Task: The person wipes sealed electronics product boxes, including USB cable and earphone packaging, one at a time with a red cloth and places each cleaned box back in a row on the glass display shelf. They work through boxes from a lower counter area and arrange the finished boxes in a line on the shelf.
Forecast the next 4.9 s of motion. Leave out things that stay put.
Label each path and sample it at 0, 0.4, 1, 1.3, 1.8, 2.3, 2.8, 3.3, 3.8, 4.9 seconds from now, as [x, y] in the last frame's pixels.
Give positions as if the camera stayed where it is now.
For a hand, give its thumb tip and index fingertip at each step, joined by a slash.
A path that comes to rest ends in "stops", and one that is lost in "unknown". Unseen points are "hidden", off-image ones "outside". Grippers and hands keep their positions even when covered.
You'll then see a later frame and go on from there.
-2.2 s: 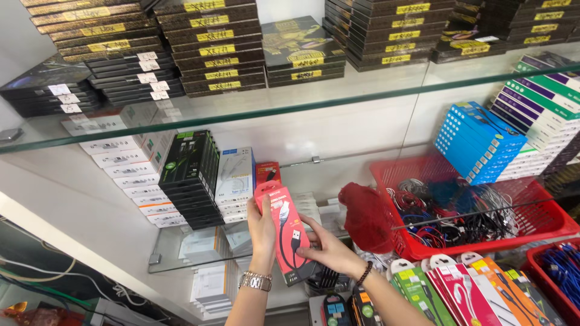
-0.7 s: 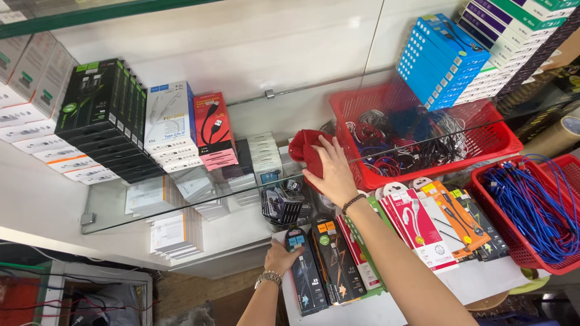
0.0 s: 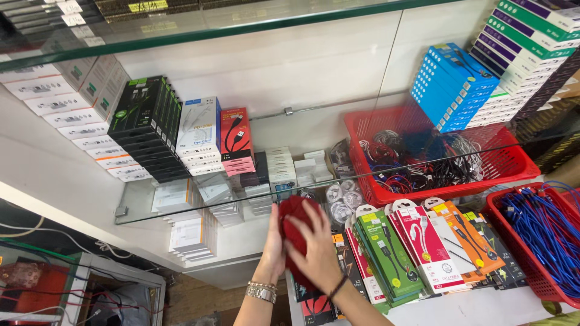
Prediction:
red cloth: [295, 231] [297, 218] [296, 247] [280, 221] [315, 158] [333, 164] [333, 164] [316, 171] [288, 212] [296, 183]
black and blue cable box: [299, 276] [282, 251] [251, 207] [246, 191] [242, 194] [239, 137] [231, 129] stops
pink-red USB cable box: [317, 308] [317, 308] [317, 308] [317, 308] [317, 308] [317, 308] [317, 308] [312, 285] [281, 245] [261, 219]
left hand: [277, 209]/[302, 209] [299, 222]/[291, 207] [237, 180]/[235, 171] [250, 184]/[246, 178] [237, 166]/[220, 155] [235, 153]/[228, 140] [235, 158]/[224, 140] [315, 260]/[288, 257] [275, 221]/[281, 216] [277, 207]/[270, 196]
right hand: [288, 243]/[293, 219] [298, 196]/[305, 174] [290, 232]/[294, 205] [271, 218]/[279, 186] [300, 163]/[312, 137] [252, 154]/[263, 128] [262, 160]/[264, 130] [314, 177]/[325, 158] [299, 215]/[300, 190] [296, 171]/[292, 159]

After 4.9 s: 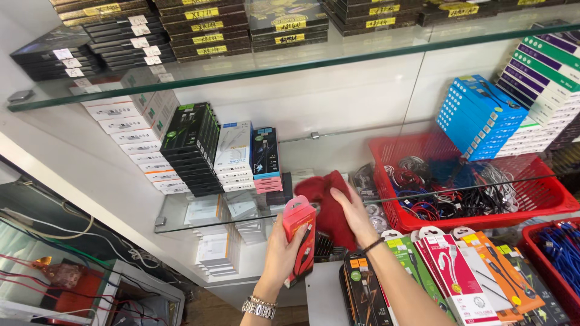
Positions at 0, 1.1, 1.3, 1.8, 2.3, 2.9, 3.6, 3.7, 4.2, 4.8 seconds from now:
red cloth: [326, 206] [294, 229] [339, 203] [355, 178] [355, 178] [365, 192] [377, 222] [369, 224] [357, 255] [349, 242]
pink-red USB cable box: [300, 240] [251, 206] [251, 206] [263, 146] [262, 140] [277, 150] stops
black and orange cable box: [365, 290] [365, 290] [365, 290] [365, 290] [365, 290] [365, 290] [352, 289] [354, 296] hidden hidden
left hand: [304, 229]/[298, 218] [235, 197]/[240, 190] [229, 185]/[236, 180] [252, 135]/[225, 124] [287, 188]/[274, 169] [342, 252]/[340, 248] [322, 267]/[320, 264] [330, 269]/[322, 265] [304, 224]/[328, 222] [346, 234]/[343, 214]
right hand: [324, 194]/[320, 182] [303, 245]/[299, 217] [341, 196]/[344, 177] [291, 174]/[296, 151] [282, 172]/[297, 152] [370, 194]/[375, 179] [390, 198]/[369, 193] [387, 199]/[370, 195] [325, 247]/[330, 219] [345, 211]/[341, 192]

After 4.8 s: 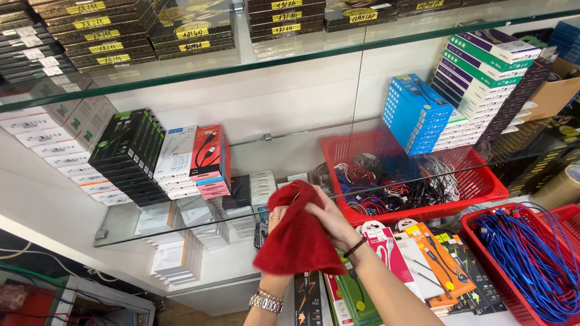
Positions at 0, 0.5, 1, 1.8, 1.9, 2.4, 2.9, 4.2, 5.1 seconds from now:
red cloth: [295, 235] [290, 268] [310, 243] [335, 201] [336, 205] [300, 230] [313, 225] [314, 244] [348, 231]
black and orange cable box: hidden [264, 214] [281, 185] [292, 176] [292, 176] [292, 176] [292, 176] [292, 176] hidden
black and orange cable box: [308, 299] [308, 299] [308, 299] [305, 289] [304, 287] [296, 255] [297, 236] [267, 217] [287, 173]
left hand: [305, 226]/[302, 207] [243, 195]/[249, 189] [286, 196]/[275, 185] [309, 279]/[287, 269] [306, 279]/[295, 274] [277, 227]/[300, 222] [301, 239]/[294, 231] [257, 208]/[254, 206] [314, 272]/[287, 265]
right hand: [305, 204]/[302, 186] [297, 243]/[295, 224] [307, 218]/[311, 205] [352, 176]/[351, 170] [354, 182]/[351, 174] [296, 246]/[305, 215] [305, 217]/[312, 196] [306, 229]/[311, 212] [352, 211]/[357, 200]

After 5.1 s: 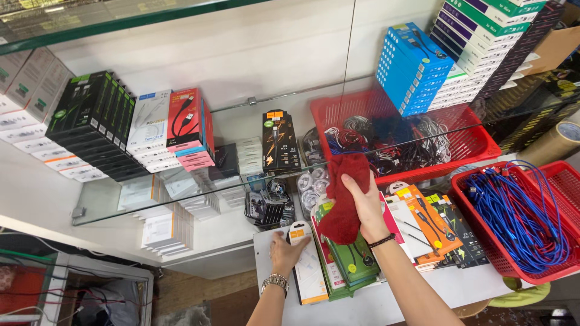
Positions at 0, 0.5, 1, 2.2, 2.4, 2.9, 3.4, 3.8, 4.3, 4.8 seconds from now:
red cloth: [344, 199] [284, 234] [297, 210] [296, 214] [295, 198] [307, 223] [308, 230] [340, 208] [340, 207] [286, 236]
white and orange cable box: [307, 264] [288, 258] [279, 220] [248, 203] [255, 206] [270, 203] [268, 154] [271, 132] stops
black and orange cable box: hidden [306, 286] [306, 286] [306, 286] [306, 286] [306, 286] [306, 286] [306, 286] [305, 264] [282, 238]
left hand: [307, 236]/[281, 231] [267, 218]/[279, 210] [284, 212]/[277, 200] [227, 167]/[242, 159] [236, 173]/[246, 166] [237, 168]/[265, 159] [260, 160]/[262, 160] [260, 160]/[247, 152] [306, 251]/[284, 251] [254, 218]/[279, 210]
right hand: [345, 177]/[350, 165] [286, 249]/[289, 211] [290, 191]/[296, 165] [287, 212]/[288, 184] [289, 198]/[293, 170] [297, 200]/[301, 174] [295, 201]/[303, 175] [340, 177]/[345, 162] [342, 177]/[345, 163] [278, 251]/[277, 214]

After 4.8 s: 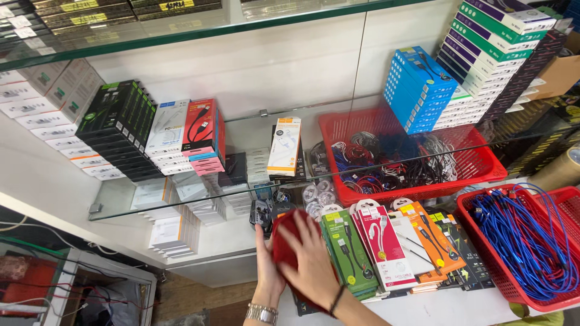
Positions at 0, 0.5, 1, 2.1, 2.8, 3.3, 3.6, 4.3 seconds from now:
red cloth: [292, 246] [300, 211] [308, 204] [289, 207] [301, 218] [338, 213] [341, 208] [331, 219]
black and orange cable box: [288, 245] [285, 222] [280, 180] [258, 181] [266, 162] [282, 144] stops
black and teal data cable box: hidden [305, 280] [305, 280] [305, 280] [305, 280] [305, 280] [305, 280] [283, 273]
left hand: [261, 227]/[286, 221] [290, 218]/[282, 203] [284, 182]/[278, 169] [250, 180]/[265, 173] [257, 182]/[255, 173] [252, 159]/[249, 155] [289, 235]/[280, 240] [274, 251]/[270, 247]
right hand: [283, 261]/[284, 224] [296, 194]/[300, 173] [299, 187]/[303, 166] [278, 189]/[286, 162] [290, 202]/[294, 180] [338, 184]/[341, 171] [343, 179]/[348, 165] [333, 189]/[332, 179]

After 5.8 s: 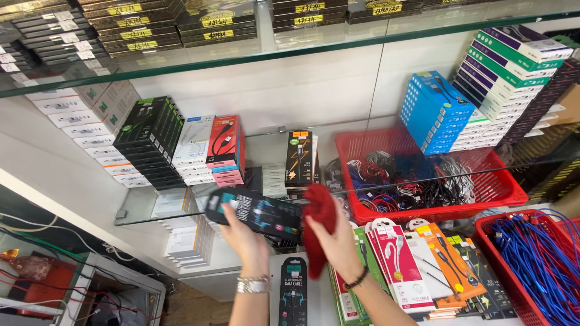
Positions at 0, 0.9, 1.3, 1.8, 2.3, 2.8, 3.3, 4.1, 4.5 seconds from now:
red cloth: [318, 226] [329, 229] [343, 231] [348, 235] [296, 250] [315, 239] [329, 271] [351, 256] [385, 275]
black and teal data cable box: [258, 216] [292, 156] [300, 155] stops
black and teal data cable box: [293, 292] [293, 292] [293, 292] [296, 294] [283, 264] [285, 251] [289, 229] [267, 225] [290, 177]
left hand: [226, 205]/[227, 197] [280, 176]/[269, 163] [265, 211]/[255, 201] [304, 290]/[274, 262] [273, 223]/[290, 221] [303, 241]/[295, 220] [259, 198]/[263, 195] [227, 206]/[236, 201] [281, 143]/[280, 145]
right hand: [309, 221]/[317, 196] [332, 197]/[335, 186] [346, 201]/[346, 193] [350, 208]/[350, 198] [283, 247]/[297, 217] [303, 228]/[310, 200] [311, 245]/[315, 220] [344, 244]/[350, 222] [352, 214]/[359, 196]

